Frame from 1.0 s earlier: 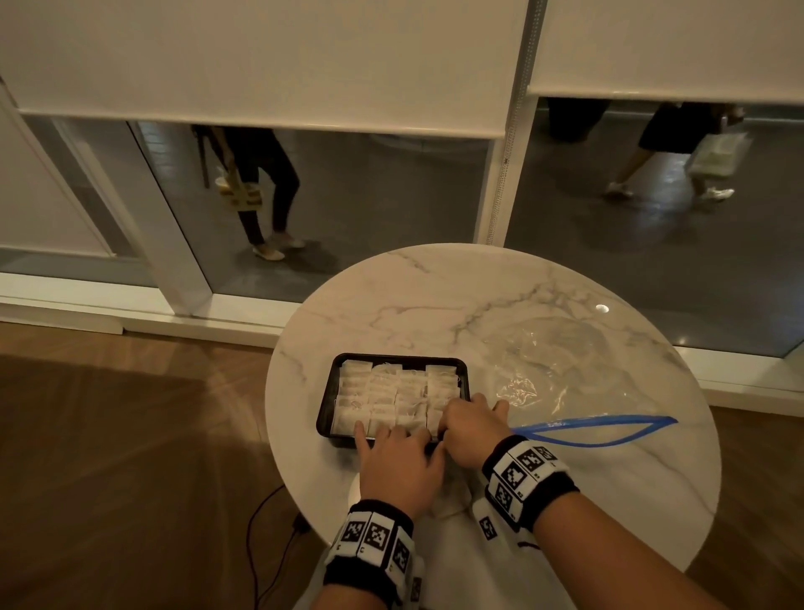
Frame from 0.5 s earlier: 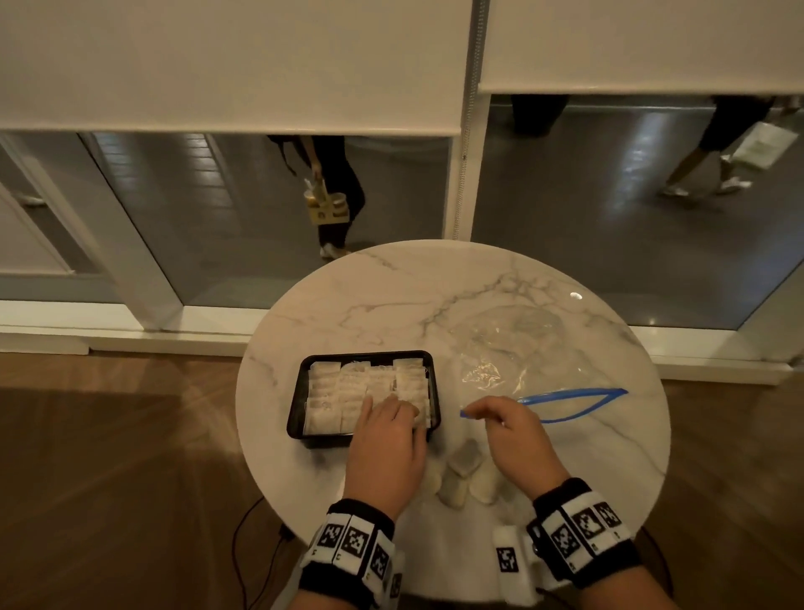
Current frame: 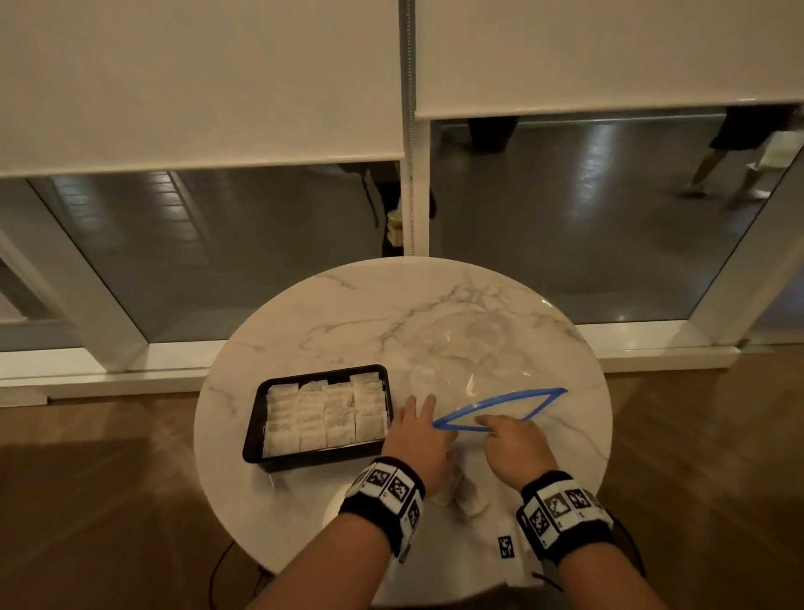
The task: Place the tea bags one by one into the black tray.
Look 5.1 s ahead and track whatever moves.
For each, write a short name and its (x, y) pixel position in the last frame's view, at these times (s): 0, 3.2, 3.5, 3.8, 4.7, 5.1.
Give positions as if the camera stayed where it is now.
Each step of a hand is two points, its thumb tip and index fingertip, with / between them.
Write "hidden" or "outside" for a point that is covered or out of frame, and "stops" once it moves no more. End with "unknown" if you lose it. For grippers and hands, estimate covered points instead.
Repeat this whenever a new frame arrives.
clear zip bag with blue seal: (475, 367) (466, 344) (458, 338) (473, 330) (482, 357) (482, 357)
square white tea bag: hidden hidden hidden hidden (448, 414) (401, 420)
square white tea bag: hidden hidden (485, 356) (531, 385) (466, 420) (437, 422)
left hand: (449, 454)/(452, 431) (481, 468)/(507, 404) (429, 408)/(473, 345) (445, 377)/(460, 337) (442, 406)/(451, 404) (405, 424)/(405, 414)
right hand: (493, 436)/(474, 416) (472, 336)/(476, 331) (468, 364)/(465, 373) (515, 380)/(505, 378) (463, 422)/(445, 405) (412, 428)/(415, 417)

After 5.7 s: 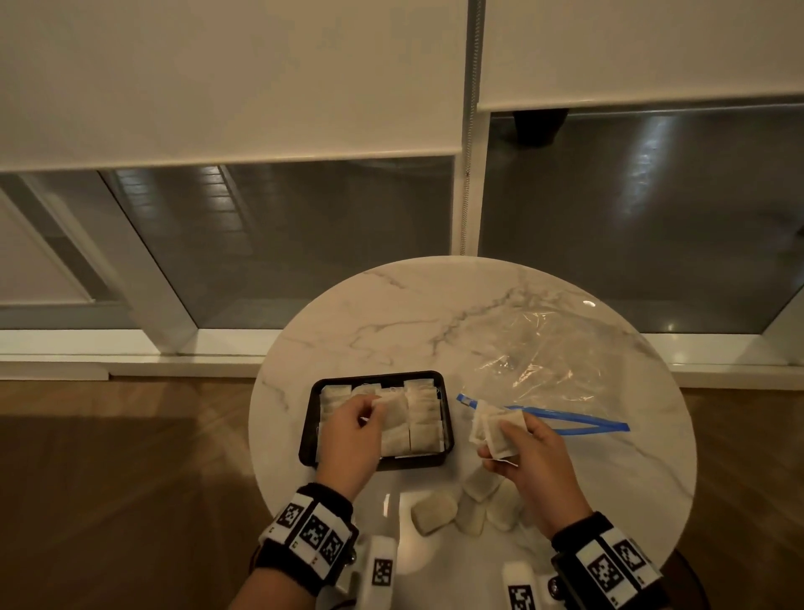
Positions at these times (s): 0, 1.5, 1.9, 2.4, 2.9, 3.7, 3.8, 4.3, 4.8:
square white tea bag: (502, 434) (461, 439) (456, 442) (445, 443) (387, 439) (394, 443) (394, 443) hidden hidden
square white tea bag: (485, 423) (481, 424) (477, 425) (475, 429) (479, 429) (482, 432) (482, 431) (476, 431) (427, 432)
left hand: (382, 401)/(389, 399) (463, 434)/(447, 421) (449, 441)/(447, 433) (426, 434)/(428, 437) (374, 427)/(378, 425) (376, 427)/(387, 423) (376, 430)/(386, 424) (411, 429)/(402, 450) (419, 421)/(423, 415)
right hand: (504, 425)/(491, 419) (465, 431)/(466, 419) (462, 430)/(462, 419) (477, 424)/(467, 426) (489, 422)/(479, 424) (491, 423)/(482, 428) (491, 423)/(481, 429) (485, 428)/(478, 434) (460, 421)/(453, 419)

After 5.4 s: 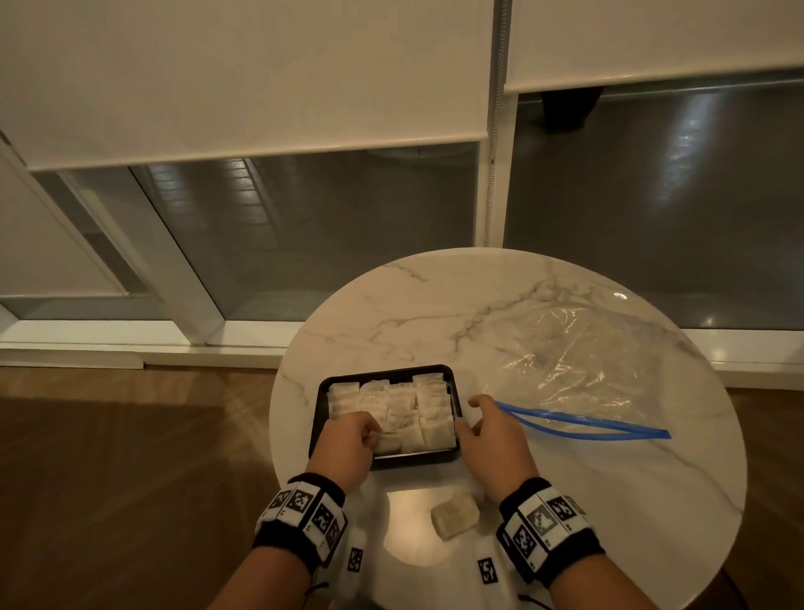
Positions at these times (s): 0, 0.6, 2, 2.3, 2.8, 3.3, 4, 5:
rounded pale tea bag: (455, 516) (455, 516) (455, 516) (455, 516) (455, 516) (465, 508) (446, 488) (475, 495)
rounded pale tea bag: (527, 517) (527, 517) (527, 517) (527, 517) (527, 517) (533, 516) (550, 488) (487, 489)
left hand: (371, 433)/(380, 431) (396, 439)/(392, 456) (427, 453)/(423, 455) (434, 453)/(432, 449) (458, 515)/(454, 497) (462, 515)/(451, 494) (442, 473)/(445, 477) (478, 474)/(484, 476)
right hand: (460, 417)/(469, 396) (462, 431)/(456, 420) (462, 432)/(461, 424) (475, 417)/(473, 416) (535, 497)/(544, 468) (521, 517)/(534, 495) (549, 473)/(538, 465) (480, 462)/(473, 464)

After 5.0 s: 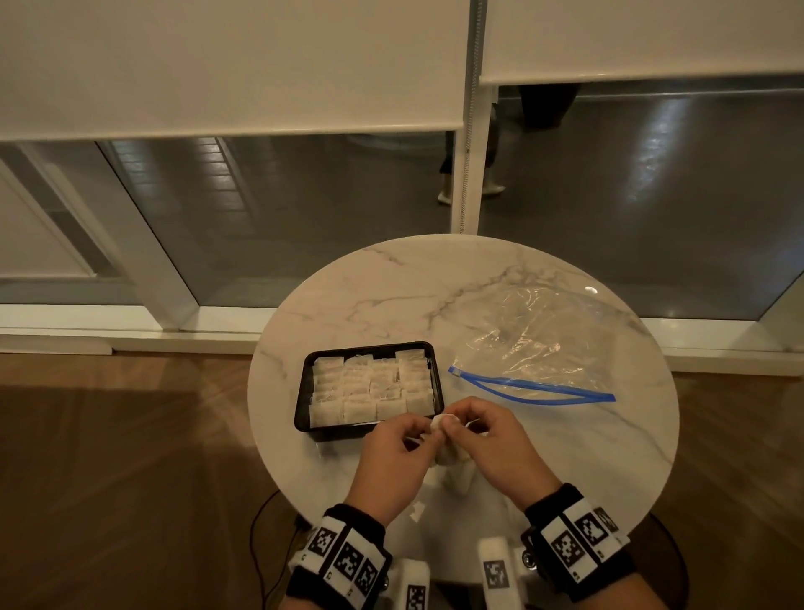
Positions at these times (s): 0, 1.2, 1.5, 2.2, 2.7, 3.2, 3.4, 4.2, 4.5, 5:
rounded pale tea bag: (438, 440) (393, 448) (382, 450) (295, 443) (299, 441) (337, 422) (363, 429) (411, 431) (414, 422) (415, 430)
rounded pale tea bag: (450, 438) (412, 428) (399, 417) (325, 410) stops
left hand: (443, 428)/(448, 429) (420, 427)/(429, 435) (384, 413)/(395, 432) (287, 423)/(291, 417) (296, 422)/(300, 417) (331, 409)/(342, 409) (349, 404)/(354, 404) (356, 426)/(345, 431) (378, 424)/(369, 408) (414, 425)/(420, 425)
right hand: (445, 417)/(439, 419) (419, 408)/(415, 407) (404, 400)/(401, 402) (324, 389)/(326, 392) (322, 403)/(324, 397) (336, 419)/(333, 406) (365, 424)/(360, 413) (412, 419)/(409, 421) (419, 407)/(413, 407) (415, 412)/(410, 414)

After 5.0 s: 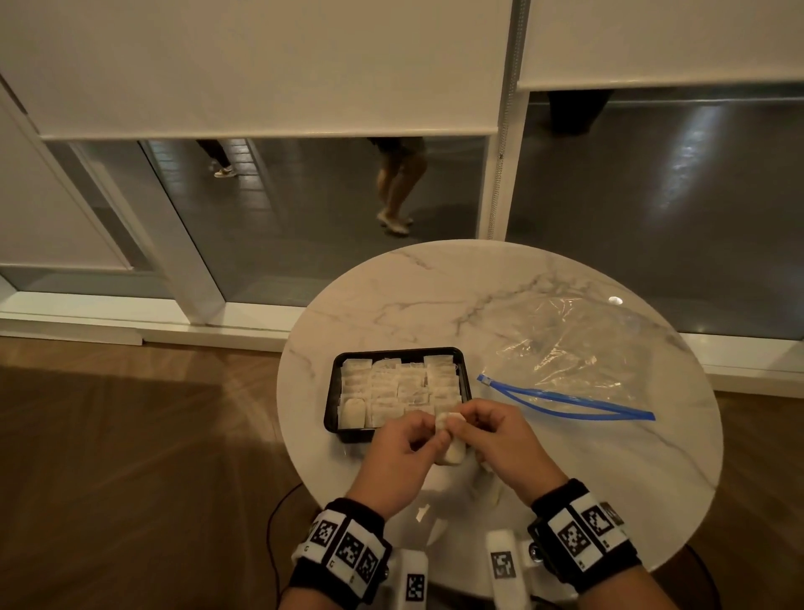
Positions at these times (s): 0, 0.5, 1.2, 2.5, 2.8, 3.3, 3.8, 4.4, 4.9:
rounded pale tea bag: (450, 438) (449, 422) (383, 411) (376, 414) (379, 414) stops
rounded pale tea bag: hidden hidden hidden hidden hidden (551, 503) (553, 510) (555, 480) (524, 432)
left hand: (447, 432)/(453, 433) (382, 419)/(384, 409) (387, 435)/(369, 409) (387, 439)/(381, 417) (390, 438)/(385, 416) (469, 445)/(468, 440) (494, 496)/(474, 472) (502, 485)/(488, 468) (504, 431)/(506, 431)
right hand: (449, 419)/(443, 421) (456, 407)/(453, 401) (387, 395)/(386, 397) (397, 406)/(378, 405) (420, 404)/(405, 389) (519, 426)/(513, 419) (537, 500)/(544, 474) (543, 487)/(550, 475) (512, 428)/(527, 421)

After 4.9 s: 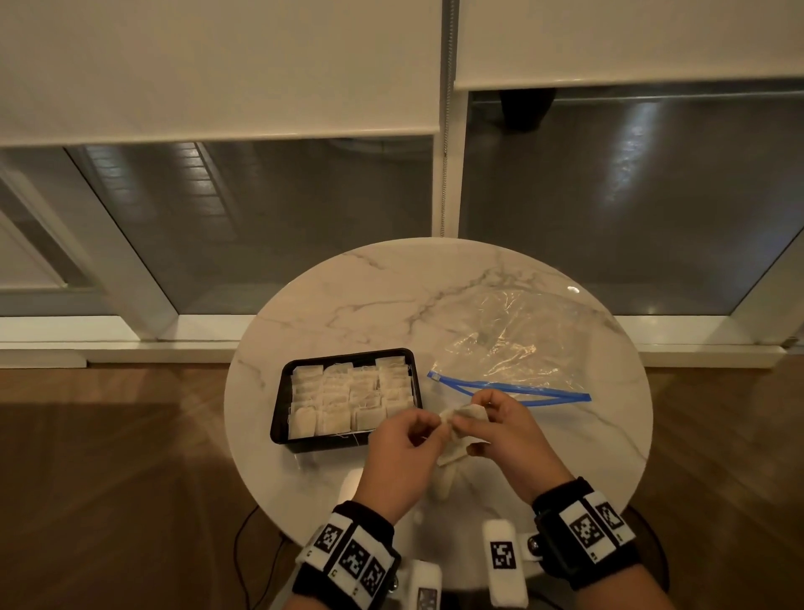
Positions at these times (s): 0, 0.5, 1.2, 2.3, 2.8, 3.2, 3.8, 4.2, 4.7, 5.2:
rounded pale tea bag: (462, 425) (433, 420) (439, 411) (437, 418) (406, 442) (391, 423) (360, 409) (360, 413) stops
left hand: (446, 425)/(447, 425) (416, 412)/(421, 404) (397, 408)/(391, 394) (407, 409)/(403, 400) (407, 427)/(411, 426) (363, 410)/(371, 410) (358, 428)/(349, 440) (357, 426)/(346, 440) (356, 424)/(351, 425) (374, 430)/(358, 429)
right hand: (454, 422)/(468, 413) (446, 416)/(444, 408) (456, 409)/(451, 418) (444, 410)/(444, 419) (410, 424)/(411, 427) (399, 411)/(397, 412) (362, 389)/(360, 391) (359, 404)/(359, 401) (363, 398)/(363, 389) (458, 418)/(460, 409)

